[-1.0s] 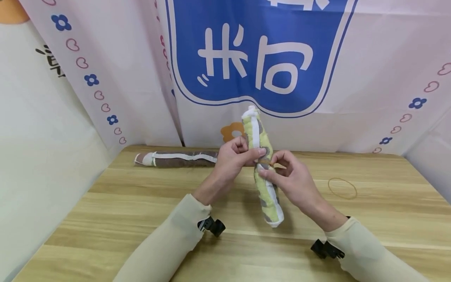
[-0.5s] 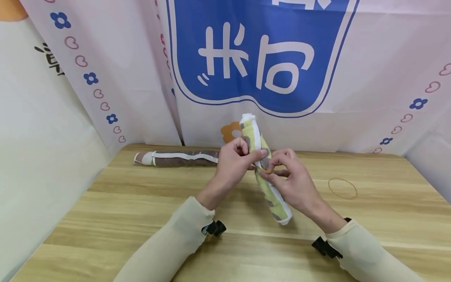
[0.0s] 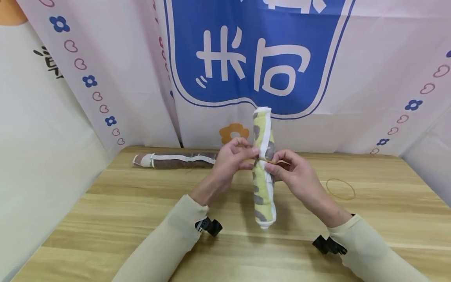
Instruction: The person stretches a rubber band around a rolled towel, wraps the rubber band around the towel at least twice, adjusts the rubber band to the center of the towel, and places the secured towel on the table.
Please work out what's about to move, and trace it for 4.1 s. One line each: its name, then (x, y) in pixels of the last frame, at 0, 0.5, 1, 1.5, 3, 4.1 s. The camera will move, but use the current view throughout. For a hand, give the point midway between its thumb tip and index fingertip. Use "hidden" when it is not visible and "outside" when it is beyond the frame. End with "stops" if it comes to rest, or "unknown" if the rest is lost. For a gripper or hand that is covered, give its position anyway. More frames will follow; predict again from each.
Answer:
rolled yellow and gray towel: (263, 166) (260, 164) (262, 167) (257, 165) (258, 163) (256, 158)
tan rubber band: (268, 161) (265, 162) (263, 166) (259, 167) (259, 168) (258, 161)
right hand: (263, 167) (262, 163) (259, 171) (254, 175) (255, 174) (259, 162)

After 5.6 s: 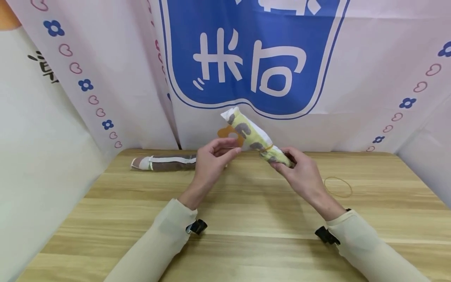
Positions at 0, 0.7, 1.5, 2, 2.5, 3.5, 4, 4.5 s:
rolled yellow and gray towel: (264, 143) (274, 143) (281, 144) (294, 144) (302, 146) (311, 148) (315, 152) (317, 156)
tan rubber band: (268, 148) (280, 146) (292, 146) (306, 145) (313, 146) (323, 148) (326, 152) (325, 156)
left hand: (232, 145) (218, 151) (204, 152) (202, 153) (202, 156) (208, 160) stops
right hand: (268, 159) (282, 154) (294, 150) (308, 146) (314, 148) (324, 149) (327, 152) (327, 154)

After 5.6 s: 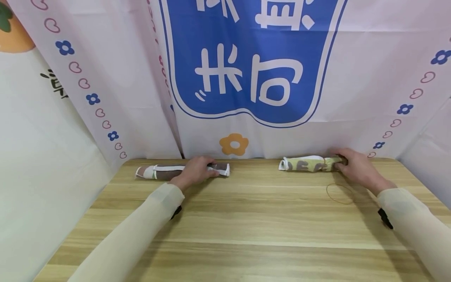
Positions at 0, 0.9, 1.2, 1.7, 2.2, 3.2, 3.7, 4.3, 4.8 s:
rolled brown and white towel: (183, 172) (181, 174) (182, 175) (186, 180) (190, 182) (190, 188) (197, 188) (205, 185) (209, 184)
tan rubber band: (340, 193) (340, 193) (340, 193) (340, 193) (339, 194) (338, 182) (323, 172) (305, 170) (291, 167)
left hand: (212, 169) (211, 170) (213, 170) (217, 172) (221, 174) (221, 182) (227, 181) (234, 178) (238, 175)
right hand: (325, 159) (330, 172) (329, 180) (331, 187) (336, 185) (329, 176) (314, 168) (298, 163) (289, 162)

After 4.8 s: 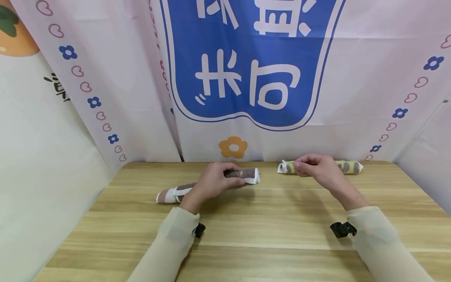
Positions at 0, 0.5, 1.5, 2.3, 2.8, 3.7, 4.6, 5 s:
rolled brown and white towel: (209, 186) (212, 185) (222, 188) (224, 187) (224, 185) (220, 183) (229, 177) (231, 175)
tan rubber band: (290, 169) (278, 168) (273, 173) (265, 178) (264, 179) (251, 168) (260, 166) (259, 169)
left hand: (237, 177) (240, 175) (251, 183) (255, 173) (253, 173) (244, 161) (247, 158) (245, 157)
right hand: (288, 164) (276, 162) (269, 164) (258, 172) (255, 176) (254, 173) (264, 170) (259, 181)

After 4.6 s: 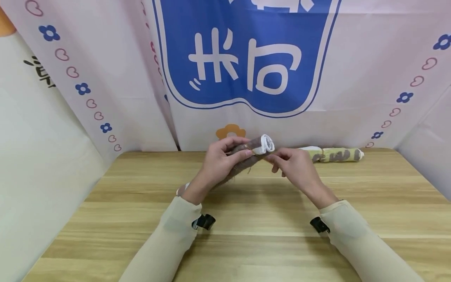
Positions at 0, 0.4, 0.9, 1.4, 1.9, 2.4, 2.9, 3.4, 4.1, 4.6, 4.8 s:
rolled brown and white towel: (226, 168) (228, 166) (221, 165) (218, 168) (220, 170) (220, 169) (217, 165) (224, 161) (227, 164) (219, 167) (216, 168)
tan rubber band: (258, 155) (257, 159) (248, 155) (251, 154) (249, 157) (253, 164) (255, 154) (248, 146) (253, 151) (255, 157) (254, 158)
left hand: (245, 148) (243, 146) (236, 141) (236, 144) (240, 146) (240, 145) (231, 137) (229, 134) (235, 139) (239, 146) (239, 148)
right hand: (262, 160) (257, 171) (247, 176) (251, 167) (242, 172) (238, 168) (251, 149) (248, 155) (251, 151) (249, 154) (249, 155)

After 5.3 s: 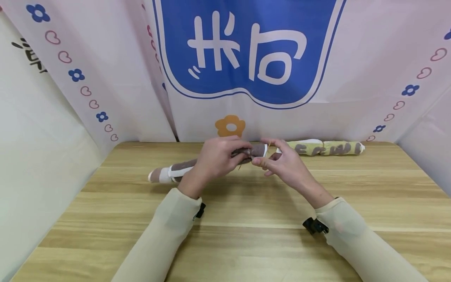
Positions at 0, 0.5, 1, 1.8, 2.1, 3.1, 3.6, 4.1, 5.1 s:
rolled brown and white towel: (210, 164) (217, 165) (221, 167) (223, 165) (226, 163) (234, 163) (236, 164) (237, 166) (226, 153)
tan rubber band: (259, 153) (265, 154) (264, 158) (259, 159) (258, 159) (258, 148) (256, 151) (257, 153) (246, 139)
left hand: (244, 151) (249, 155) (257, 159) (248, 146) (247, 143) (241, 134) (242, 135) (247, 142) (231, 125)
right hand: (250, 150) (250, 156) (250, 160) (254, 153) (253, 154) (257, 151) (254, 152) (260, 156) (255, 171)

